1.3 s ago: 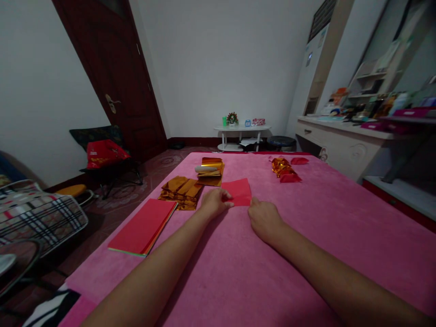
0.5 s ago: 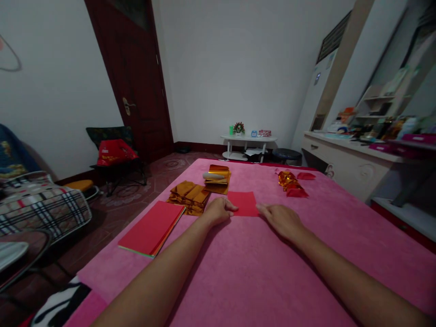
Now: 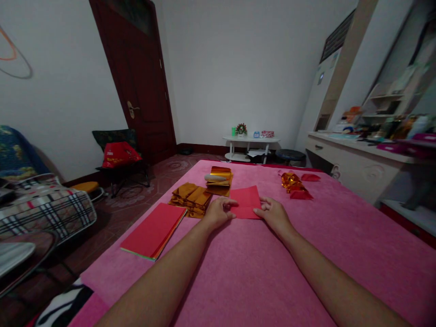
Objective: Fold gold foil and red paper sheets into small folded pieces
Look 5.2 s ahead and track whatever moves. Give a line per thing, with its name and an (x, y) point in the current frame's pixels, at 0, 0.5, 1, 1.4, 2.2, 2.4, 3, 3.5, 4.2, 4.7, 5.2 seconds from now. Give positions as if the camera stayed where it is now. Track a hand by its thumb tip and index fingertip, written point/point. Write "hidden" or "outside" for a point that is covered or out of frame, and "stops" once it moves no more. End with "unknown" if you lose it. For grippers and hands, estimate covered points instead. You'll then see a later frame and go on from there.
red paper sheet: (245, 203) (248, 189) (250, 191) (255, 191) (255, 187) (264, 191) (258, 192) (243, 193) (251, 193) (252, 197) (247, 193)
left hand: (236, 215)/(238, 203) (253, 205)/(250, 202) (255, 203)/(251, 201) (241, 198)/(239, 202) (247, 197)/(243, 212) (251, 200)/(248, 214) (247, 200)/(243, 213) (225, 189)/(227, 199) (236, 205)/(245, 198) (234, 208)/(241, 190) (237, 201)/(235, 191)
right hand: (255, 209)/(256, 199) (256, 200)/(258, 194) (255, 201)/(258, 212) (259, 200)/(263, 211) (257, 200)/(258, 217) unknown

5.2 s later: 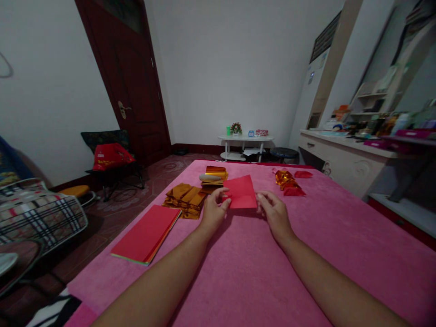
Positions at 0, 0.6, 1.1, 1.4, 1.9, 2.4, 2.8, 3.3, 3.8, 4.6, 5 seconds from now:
red paper sheet: (240, 193) (241, 203) (245, 215) (246, 214) (246, 215) (245, 213) (243, 213) (242, 213) (243, 209) stops
left hand: (231, 200)/(229, 190) (227, 186)/(225, 181) (236, 199)/(235, 192) (239, 205)/(239, 200) (241, 212)/(242, 204) (240, 209)/(241, 203) (238, 208)/(237, 201) (238, 208)/(236, 201) (239, 204)/(237, 198) (238, 204)/(237, 198) (236, 201)/(238, 201)
right hand: (259, 197)/(256, 198) (250, 197)/(251, 189) (252, 199)/(255, 192) (252, 204)/(250, 197) (253, 204)/(250, 198) (255, 205)/(248, 201) (251, 208)/(244, 200) (249, 207)/(244, 199) (252, 203)/(248, 201) (253, 204)/(249, 201) (255, 201)/(256, 201)

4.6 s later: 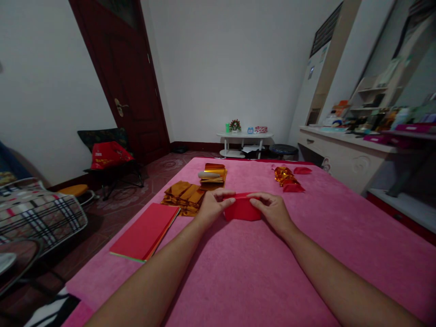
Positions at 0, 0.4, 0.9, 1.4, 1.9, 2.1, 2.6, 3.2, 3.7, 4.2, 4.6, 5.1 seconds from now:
red paper sheet: (243, 206) (242, 203) (245, 205) (247, 203) (245, 203) (245, 204) (250, 204) stops
left hand: (237, 200)/(236, 195) (235, 198)/(237, 197) (236, 199)/(236, 199) (235, 196)/(237, 202) (231, 195)/(233, 198) (232, 195)/(233, 198) (234, 199)/(238, 201) (235, 201)/(239, 204) (234, 200)/(238, 202) (235, 200)/(238, 203) (234, 199)/(236, 202) (233, 198)/(234, 203)
right hand: (252, 200)/(248, 198) (254, 197)/(255, 197) (255, 197)/(256, 196) (258, 195)/(260, 193) (259, 194)/(259, 193) (259, 193)/(261, 194) (261, 192)/(262, 192) (263, 192)/(265, 192) (263, 193)/(265, 192) (263, 192)/(265, 191) (264, 191)/(269, 193) (264, 192)/(269, 193)

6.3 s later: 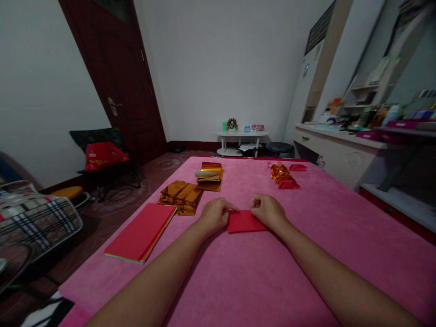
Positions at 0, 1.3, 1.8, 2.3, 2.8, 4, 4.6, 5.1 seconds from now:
red paper sheet: (245, 221) (243, 221) (243, 221) (241, 222) (242, 220) (241, 221) (240, 219) (233, 207)
left hand: (226, 212)/(237, 211) (225, 209)/(229, 208) (237, 207)/(228, 210) (241, 207)/(229, 212) (231, 210)/(227, 209) (238, 204)/(235, 208) (236, 203)/(235, 207) (221, 194)/(221, 198)
right hand: (257, 210)/(252, 209) (254, 210)/(249, 210) (254, 210)/(250, 210) (245, 209)/(250, 211) (252, 210)/(250, 209) (244, 208)/(243, 210) (243, 206)/(240, 210) (256, 198)/(255, 203)

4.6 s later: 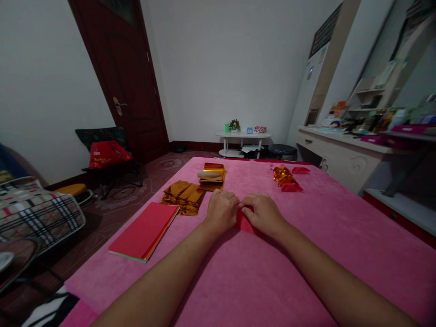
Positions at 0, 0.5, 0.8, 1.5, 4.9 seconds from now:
red paper sheet: (243, 221) (235, 208) (242, 211) (239, 224) (252, 180)
left hand: (239, 204)/(238, 209) (224, 195)/(224, 199) (228, 194)/(227, 200) (243, 199)/(233, 205) (233, 189)/(229, 197)
right hand: (245, 208)/(243, 211) (259, 200)/(258, 205) (249, 200)/(249, 201) (242, 208)/(237, 211) (274, 188)/(265, 186)

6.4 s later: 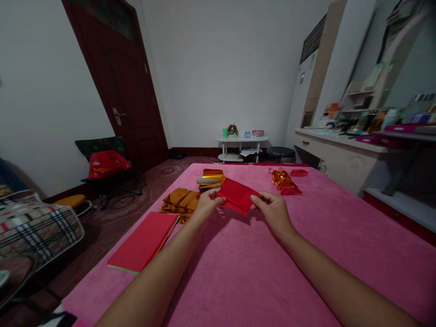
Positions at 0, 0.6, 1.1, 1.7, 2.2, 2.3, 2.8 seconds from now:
red paper sheet: (238, 196) (239, 208) (237, 220) stops
left hand: (228, 199)/(227, 192) (235, 203)/(233, 201) unknown
right hand: (252, 196)/(253, 203) (246, 198)/(244, 199) (252, 215)/(253, 218) (258, 214)/(253, 211) (262, 225)/(248, 221) (265, 233)/(246, 223) (259, 231)/(247, 227)

